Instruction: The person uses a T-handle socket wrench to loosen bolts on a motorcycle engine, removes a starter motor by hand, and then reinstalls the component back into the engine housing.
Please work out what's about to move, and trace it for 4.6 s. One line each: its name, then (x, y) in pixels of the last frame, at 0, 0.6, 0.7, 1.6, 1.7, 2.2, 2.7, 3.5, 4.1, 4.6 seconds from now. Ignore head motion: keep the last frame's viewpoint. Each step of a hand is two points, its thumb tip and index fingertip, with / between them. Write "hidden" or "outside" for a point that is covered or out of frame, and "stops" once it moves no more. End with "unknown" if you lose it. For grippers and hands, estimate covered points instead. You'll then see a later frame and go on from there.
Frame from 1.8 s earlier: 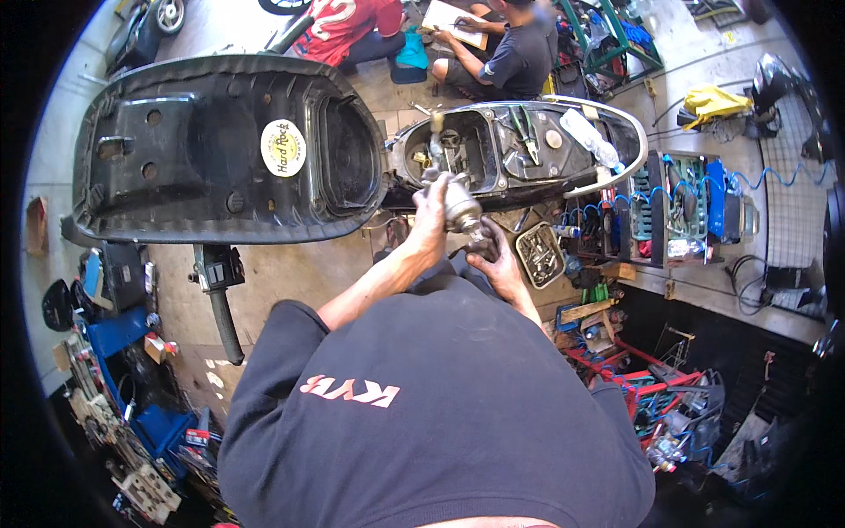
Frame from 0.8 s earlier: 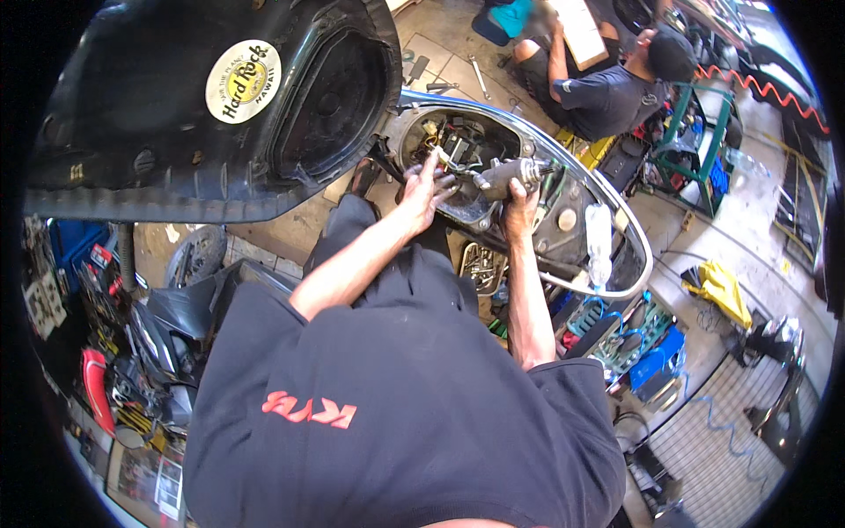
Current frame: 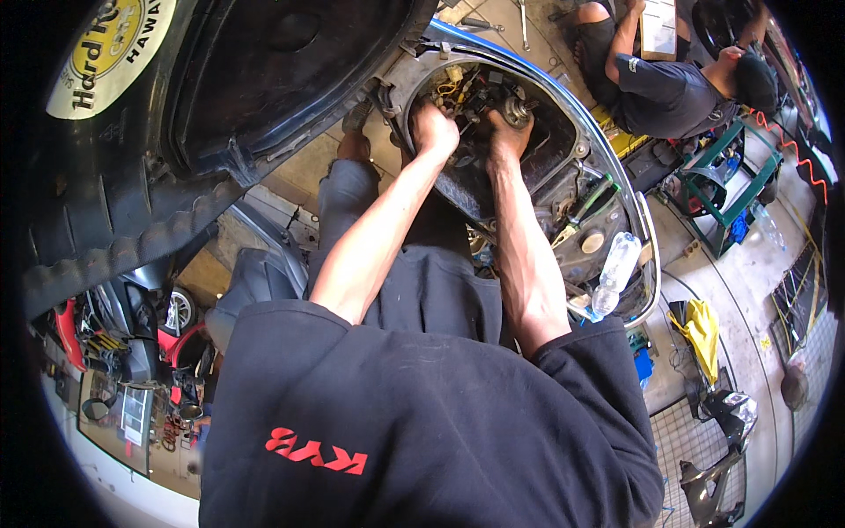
left hand: (443, 115)/(436, 107) (443, 107)/(447, 90) (446, 103)/(452, 94) (446, 111)/(448, 115) (439, 120)/(436, 123) (444, 121)/(432, 115) (455, 116)/(437, 112) (446, 110)/(443, 103) stops

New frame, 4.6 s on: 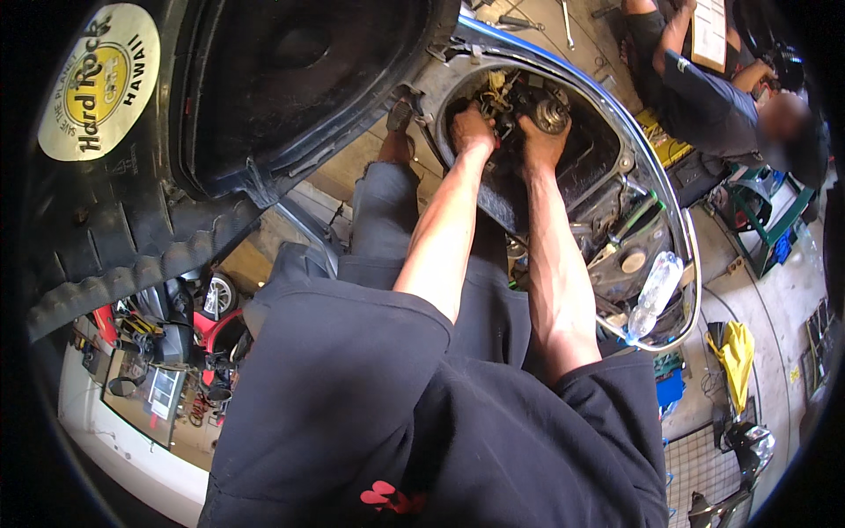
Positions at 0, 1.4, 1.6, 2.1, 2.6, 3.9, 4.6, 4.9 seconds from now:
left hand: (482, 117)/(481, 110) (494, 126)/(484, 114) (498, 127)/(487, 119) (488, 121)/(487, 117) (492, 121)/(483, 116) (494, 126)/(479, 114) stops

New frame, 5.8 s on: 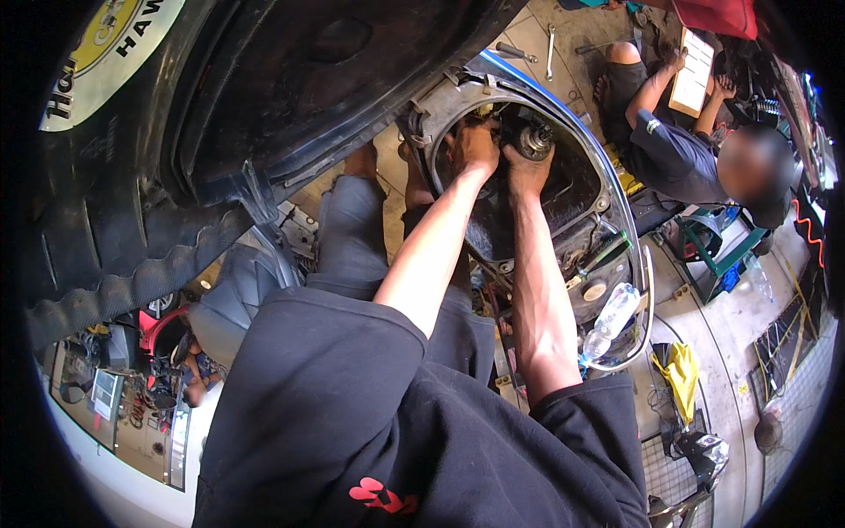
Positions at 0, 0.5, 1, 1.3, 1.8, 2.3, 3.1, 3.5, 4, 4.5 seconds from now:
left hand: (497, 138)/(496, 126) (501, 139)/(498, 123) (504, 144)/(506, 128) (503, 143)/(504, 130) (499, 139)/(499, 130) (480, 128)/(474, 124) (475, 133)/(455, 133) (468, 143)/(446, 132) (465, 132)/(451, 116) (467, 144)/(455, 115)

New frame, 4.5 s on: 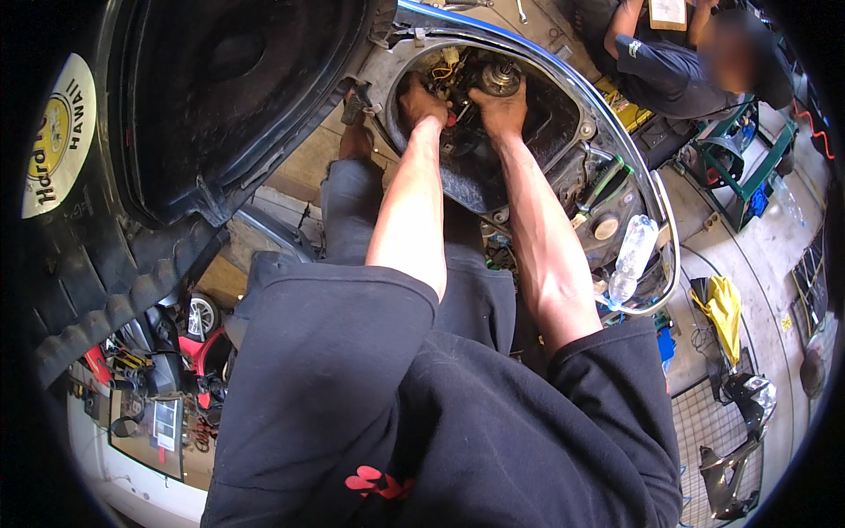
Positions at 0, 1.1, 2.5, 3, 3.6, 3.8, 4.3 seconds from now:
left hand: (442, 103)/(422, 78) (435, 106)/(426, 86) (444, 108)/(424, 90) (449, 103)/(422, 87) (449, 100)/(424, 95) stops

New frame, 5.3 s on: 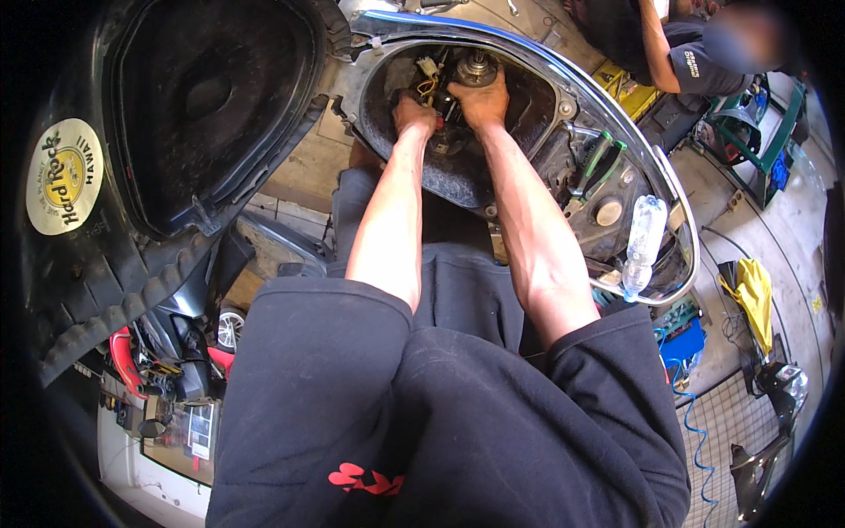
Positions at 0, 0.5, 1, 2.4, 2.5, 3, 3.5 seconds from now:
left hand: (429, 110)/(412, 97) (427, 108)/(411, 96) (429, 106)/(410, 94) (422, 100)/(413, 100) (428, 102)/(419, 101) (468, 162)/(465, 146) (390, 221)/(388, 213)

